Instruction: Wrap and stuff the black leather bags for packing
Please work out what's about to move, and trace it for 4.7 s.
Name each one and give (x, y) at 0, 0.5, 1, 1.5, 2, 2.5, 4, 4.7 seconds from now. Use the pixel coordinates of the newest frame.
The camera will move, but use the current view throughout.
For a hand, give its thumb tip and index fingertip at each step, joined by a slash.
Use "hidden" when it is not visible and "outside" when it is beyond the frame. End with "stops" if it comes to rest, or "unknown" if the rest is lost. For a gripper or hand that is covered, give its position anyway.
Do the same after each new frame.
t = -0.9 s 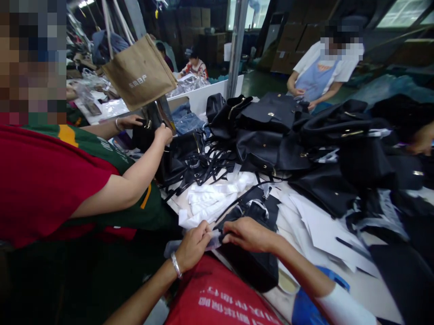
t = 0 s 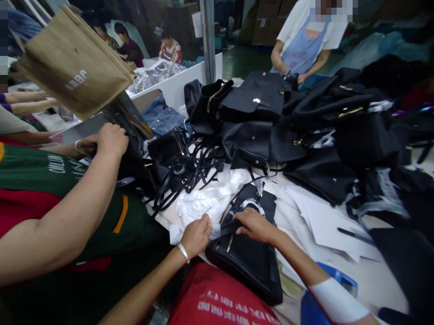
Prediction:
black leather bag with gold zipper: (247, 247) (250, 233) (257, 228) (257, 229) (256, 231) (261, 228) stops
clear plastic strap sleeve: (212, 232) (227, 213) (231, 211) (234, 210) (237, 210) (243, 209) (243, 208) (247, 204)
left hand: (211, 225)/(212, 228) (227, 208)/(226, 209) (228, 205)/(226, 208) (231, 205)/(230, 208) (234, 205)/(232, 206) (237, 206)/(236, 207) (243, 203)/(242, 205) (248, 202)/(244, 207)
right hand: (235, 232)/(232, 226) (248, 212)/(243, 205) (247, 208)/(241, 202) (247, 207)/(244, 201) (245, 208)/(247, 202) (250, 208)/(248, 210) (260, 209)/(256, 206) (261, 214)/(258, 203)

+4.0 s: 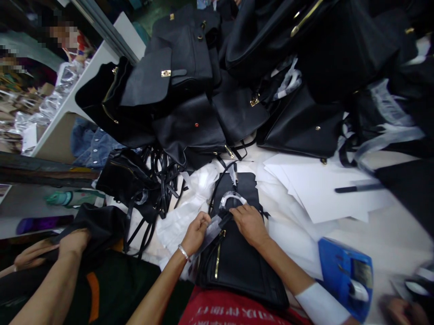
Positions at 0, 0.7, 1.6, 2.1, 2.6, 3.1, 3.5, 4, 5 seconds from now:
clear plastic strap sleeve: (213, 227) (215, 221) (220, 218) (223, 217) (229, 214) (238, 210) (227, 216) (219, 217) (209, 228)
left hand: (210, 221)/(211, 223) (214, 220)/(212, 226) (216, 218)/(218, 223) (222, 219)/(224, 224) (228, 215)/(230, 217) (235, 210)/(237, 211) (218, 212)/(216, 207) (212, 215)/(213, 224) (198, 244)/(205, 250)
right hand: (235, 216)/(231, 212) (239, 220)/(232, 208) (237, 217)/(228, 210) (232, 220)/(230, 217) (240, 213)/(239, 210) (242, 211)/(238, 206) (244, 208)/(242, 209) (238, 204)/(233, 200) (235, 201)/(232, 201)

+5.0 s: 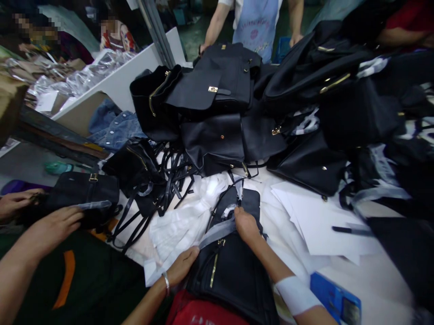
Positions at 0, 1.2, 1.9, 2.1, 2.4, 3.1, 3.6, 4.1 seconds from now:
black leather bag with gold zipper: (233, 257) (229, 277) (222, 291) (227, 296) (227, 301) (222, 312) (212, 307) (202, 307)
clear plastic strap sleeve: (212, 236) (246, 242) (235, 221) stops
small white wrapping paper: hidden hidden hidden hidden outside (282, 285) (218, 291) (164, 317)
left hand: (200, 250)/(203, 257) (211, 249)/(209, 241) (205, 277)/(210, 262) (210, 289)/(207, 274) (215, 302)/(219, 285) (204, 281)/(214, 271) (195, 265)/(206, 262) (187, 268)/(197, 261)
right hand: (240, 215)/(236, 215) (248, 218)/(247, 215) (227, 267)/(225, 260) (213, 276)/(213, 263) (225, 264)/(224, 252) (296, 291)/(288, 273) (252, 281)/(240, 265) (212, 289)/(219, 263)

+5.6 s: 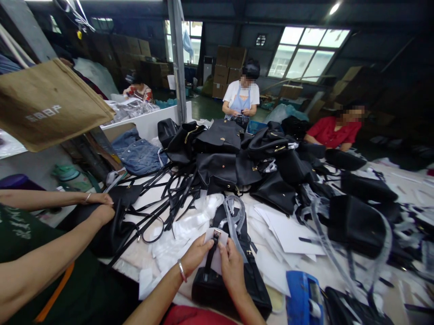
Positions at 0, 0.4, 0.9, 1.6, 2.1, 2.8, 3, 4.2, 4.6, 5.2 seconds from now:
black leather bag with gold zipper: (229, 266) (228, 265) (227, 265) (221, 265) (225, 267) (229, 263) (229, 262) (240, 264) stops
small white wrapping paper: (216, 246) (215, 243) (212, 243) (213, 238) (215, 239) (228, 243) (230, 242) (240, 254) (240, 255) (232, 249)
left hand: (215, 241)/(218, 232) (216, 239)/(222, 234) (214, 238)/(220, 235) (217, 240)/(223, 236) (218, 242)/(224, 239) (224, 254)/(229, 253) (225, 254)/(232, 250) (236, 253)/(230, 248) (235, 253)/(230, 248) (232, 249)/(228, 247)
right hand: (223, 245)/(219, 241) (223, 245)/(220, 241) (220, 248)/(218, 238) (220, 235)/(220, 238) (222, 236)/(224, 244) (229, 241)/(230, 248) (234, 240)/(232, 248) unknown

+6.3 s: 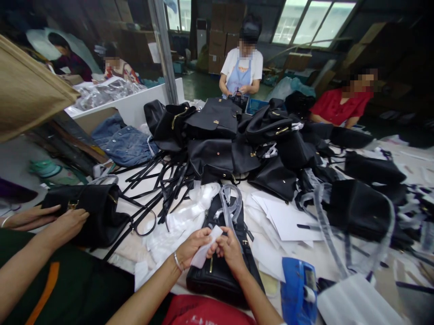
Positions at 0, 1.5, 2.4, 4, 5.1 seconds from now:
black leather bag with gold zipper: (224, 253) (219, 262) (227, 257) (233, 264) (223, 257)
left hand: (213, 238)/(215, 238) (200, 248)/(210, 251) (211, 253)/(211, 248) (213, 252)/(213, 251) (210, 250)/(211, 253)
right hand: (218, 237)/(219, 232) (210, 254)/(214, 241) (278, 303)/(278, 285) unknown

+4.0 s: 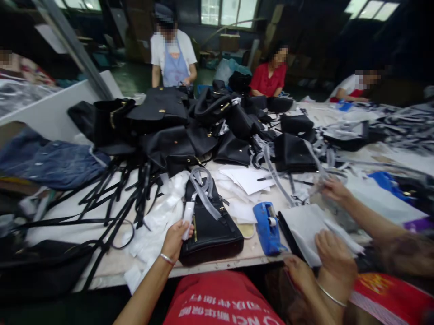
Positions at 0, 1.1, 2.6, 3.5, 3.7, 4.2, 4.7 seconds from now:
black leather bag with gold zipper: (209, 225) (200, 224) (201, 225) (213, 223) (211, 223) (216, 217) (219, 216)
left hand: (189, 223)/(191, 224) (186, 223)/(189, 226) (183, 220)/(186, 222) (217, 221)/(219, 214) (215, 212)/(216, 206) (229, 209)/(232, 212) (229, 204)/(232, 205)

